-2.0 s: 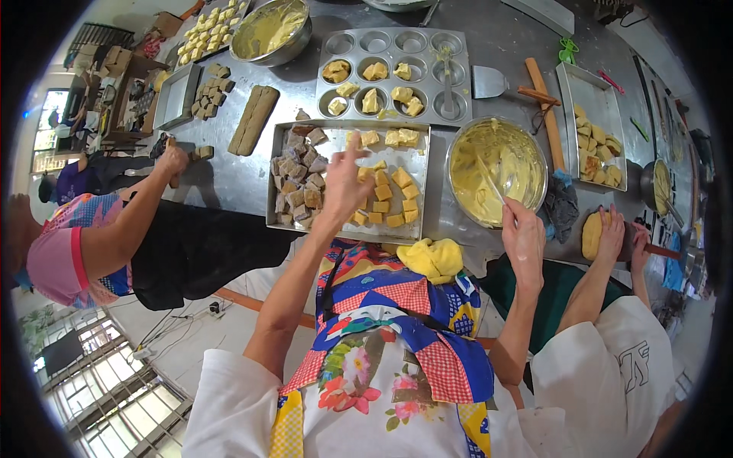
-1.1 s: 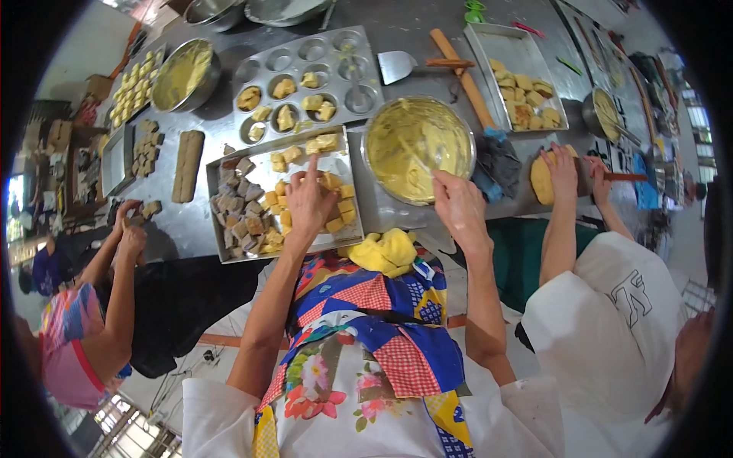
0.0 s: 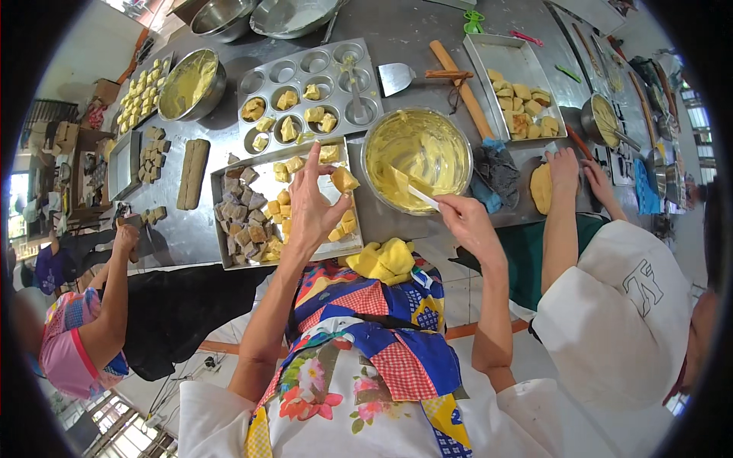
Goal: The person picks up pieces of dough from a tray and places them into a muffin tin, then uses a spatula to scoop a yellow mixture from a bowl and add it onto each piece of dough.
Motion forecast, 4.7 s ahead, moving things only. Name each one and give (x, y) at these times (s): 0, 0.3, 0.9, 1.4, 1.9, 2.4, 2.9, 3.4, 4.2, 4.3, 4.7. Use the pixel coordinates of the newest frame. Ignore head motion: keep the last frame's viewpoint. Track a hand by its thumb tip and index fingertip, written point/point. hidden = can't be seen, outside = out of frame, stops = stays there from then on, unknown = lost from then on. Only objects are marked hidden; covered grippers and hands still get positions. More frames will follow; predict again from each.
white-handled spatula: (415, 191) (433, 186) (430, 187) (455, 184) (455, 176) (426, 185) (429, 186) (426, 189) (425, 184) (425, 190) (454, 178)
yellow dough cube: (344, 180) (362, 175) (378, 167) (384, 155) (379, 150) (383, 140) (387, 144) (386, 147) (373, 152) (371, 153) (375, 147)
left hand: (344, 197)/(314, 144) (363, 192)/(334, 132) (387, 177)/(357, 107) (382, 173)/(353, 107) (378, 169)/(337, 107) (385, 159)/(336, 100) (390, 162)/(345, 103) (383, 166)/(355, 106) (377, 169)/(352, 99) (376, 169)/(353, 97) (376, 163)/(353, 97)
right hand: (441, 205)/(437, 203) (476, 216)/(463, 209) (475, 234)/(470, 215) (493, 235)/(490, 215) (493, 232)/(489, 214) (470, 244)/(465, 224) (472, 237)/(466, 222) (464, 231)/(451, 219) (458, 241)/(456, 220) (459, 243)/(456, 222) (484, 235)/(481, 215)

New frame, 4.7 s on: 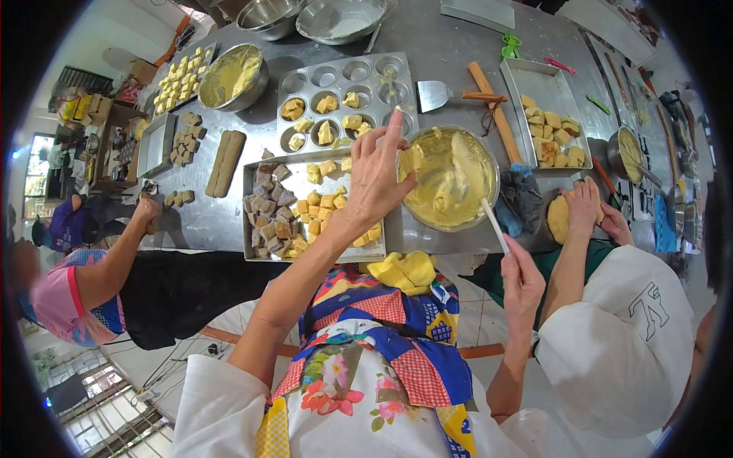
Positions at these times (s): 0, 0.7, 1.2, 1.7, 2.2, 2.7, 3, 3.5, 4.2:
white-handled spatula: (482, 199) (479, 189) (465, 195) (464, 201) (462, 204) (459, 205) (465, 206) (486, 205) (502, 185)
yellow dough cube: (412, 160) (426, 162) (437, 164) (437, 162) (433, 172) (431, 180) (433, 182) (387, 173) (352, 180)
left hand: (411, 176)/(396, 110) (424, 179)/(399, 111) (437, 182)/(416, 112) (425, 167)/(413, 106) (419, 184)/(416, 132) (418, 192)/(415, 142) (421, 194)/(419, 137) (376, 185)/(353, 145) (347, 195)/(324, 158)
right hand: (505, 257)/(504, 237) (502, 244)/(498, 228) (490, 248)/(484, 232) (490, 250)/(485, 235) (489, 255)/(486, 239) (487, 254)/(485, 240) (490, 256)/(489, 240) (506, 253)/(506, 238) (510, 238)/(511, 224)

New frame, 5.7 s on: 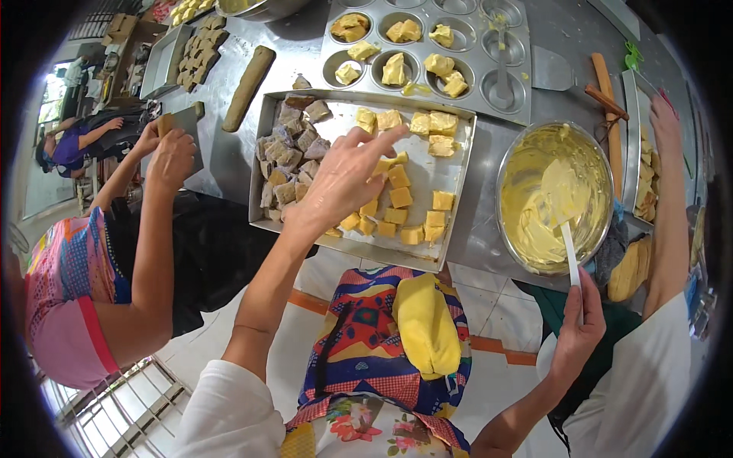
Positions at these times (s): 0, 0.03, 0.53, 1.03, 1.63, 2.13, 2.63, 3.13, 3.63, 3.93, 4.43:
white-handled spatula: (565, 224) (563, 224) (573, 220) (544, 233) (537, 230) (577, 256) (563, 266) (573, 243) (558, 240) (557, 246) (575, 254)
yellow dough cube: hidden hidden hidden (398, 179) (399, 163) (533, 193) (548, 190) (582, 199) (565, 193) (578, 196) (587, 183)
left hand: (377, 175)/(400, 124) (378, 177)/(404, 129) (385, 188)/(412, 137) (390, 193)/(401, 136) (390, 182)/(387, 116) (511, 212)/(533, 122) (536, 211)/(542, 109) (556, 214)/(576, 133) (541, 210)/(563, 138) (558, 215)/(600, 144) (561, 203)/(594, 114)
right hand: (579, 286)/(582, 270) (577, 287)/(580, 271) (582, 269)/(585, 251) (578, 285)/(578, 269) (571, 281)/(568, 265) (591, 322)/(588, 304) (575, 341)/(583, 320) (578, 315)/(575, 294) (562, 314)/(562, 292) (560, 317)/(559, 295) (569, 323)/(569, 301)

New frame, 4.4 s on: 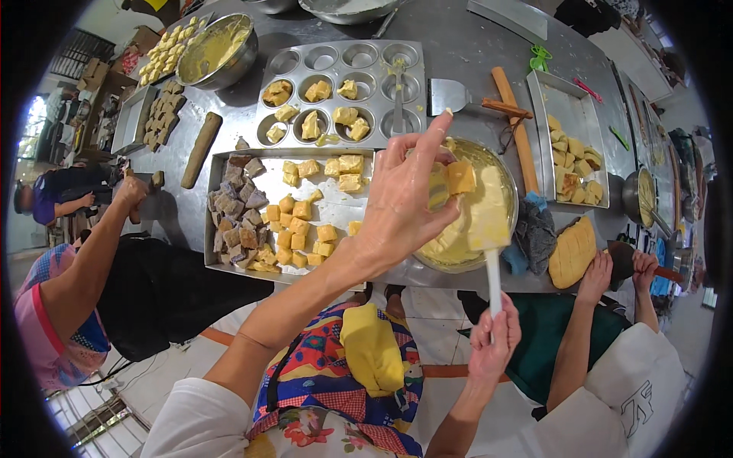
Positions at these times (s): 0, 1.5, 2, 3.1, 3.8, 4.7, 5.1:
white-handled spatula: (491, 250) (494, 244) (504, 245) (484, 249) (480, 251) (502, 238) (496, 260)
yellow dough cube: (460, 176) hidden (484, 207) (471, 202) (453, 188) (457, 206) (454, 196)
left hand: (447, 202)/(445, 117) (450, 199)/(488, 117) (458, 217)/(490, 132) (467, 210)/(455, 166) (440, 182)/(429, 151) (444, 205)/(445, 161) (450, 205)/(442, 136)
right hand: (503, 313)/(499, 293) (518, 311)/(517, 294) (526, 310)/(524, 294) (492, 317)/(496, 299) (488, 321)/(493, 299) (497, 298)/(505, 272) (502, 313)/(508, 292)

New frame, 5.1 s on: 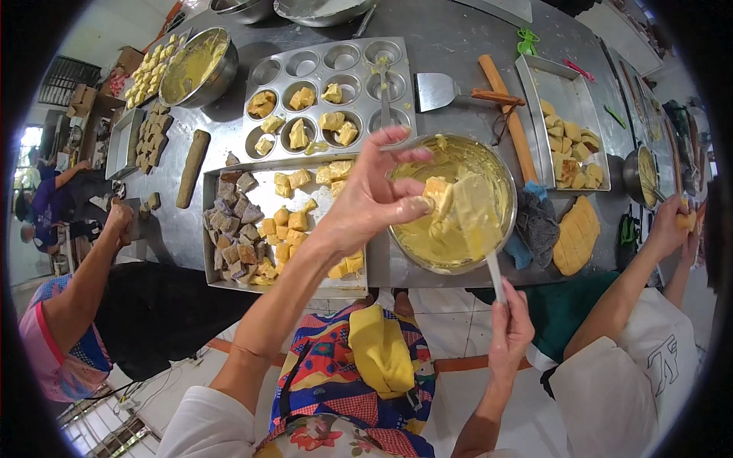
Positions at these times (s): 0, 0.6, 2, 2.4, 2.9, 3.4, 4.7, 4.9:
white-handled spatula: (490, 252) (490, 246) (457, 258) (452, 262) (452, 251) (439, 245) (432, 224) (429, 236)
yellow dough cube: (436, 195) (410, 192) hidden hidden (436, 196) hidden (333, 205) (335, 202)
left hand: (432, 206)/(417, 133) (402, 212)/(417, 135) (420, 214)/(471, 153) (415, 205)/(503, 237) (409, 215)/(464, 122) (398, 209)/(460, 160) (323, 217)/(314, 176) (325, 212)/(319, 174)
right hand: (502, 305)/(506, 282) (505, 301)/(506, 278) (480, 314)/(468, 298) (475, 310)/(463, 294) (478, 308)/(465, 291) (471, 302)/(459, 287) (479, 250)/(472, 237) (483, 262)/(476, 253)

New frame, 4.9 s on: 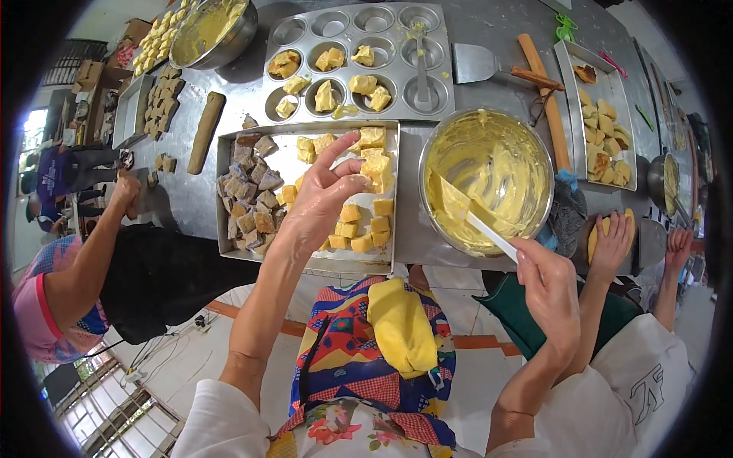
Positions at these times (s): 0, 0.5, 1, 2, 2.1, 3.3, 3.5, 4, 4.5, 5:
white-handled spatula: (472, 219) (521, 234) (533, 233) (547, 230) (549, 231) (534, 265) (548, 260) (543, 235) (539, 236) (538, 233)
yellow dough cube: (376, 171) (443, 185) (470, 180) (475, 156) (479, 158) (463, 201) (376, 150) (353, 164) stops
left hand: (365, 180)/(358, 138) (428, 203)/(409, 109) (455, 194)/(473, 98) (458, 144)/(462, 128) (456, 144)/(466, 129) (453, 223)/(464, 185) (373, 172)/(371, 138) (347, 179)/(343, 155) (345, 185)/(344, 156) (342, 176)/(346, 152)
right hand: (524, 254)/(517, 243) (560, 291)/(555, 273) (566, 301)/(571, 277) (570, 300)/(576, 278) (571, 300)/(577, 279) (564, 319)/(565, 301) (568, 320)/(571, 301) (562, 299)/(568, 279) (558, 299)/(562, 278) (557, 296)/(562, 274)

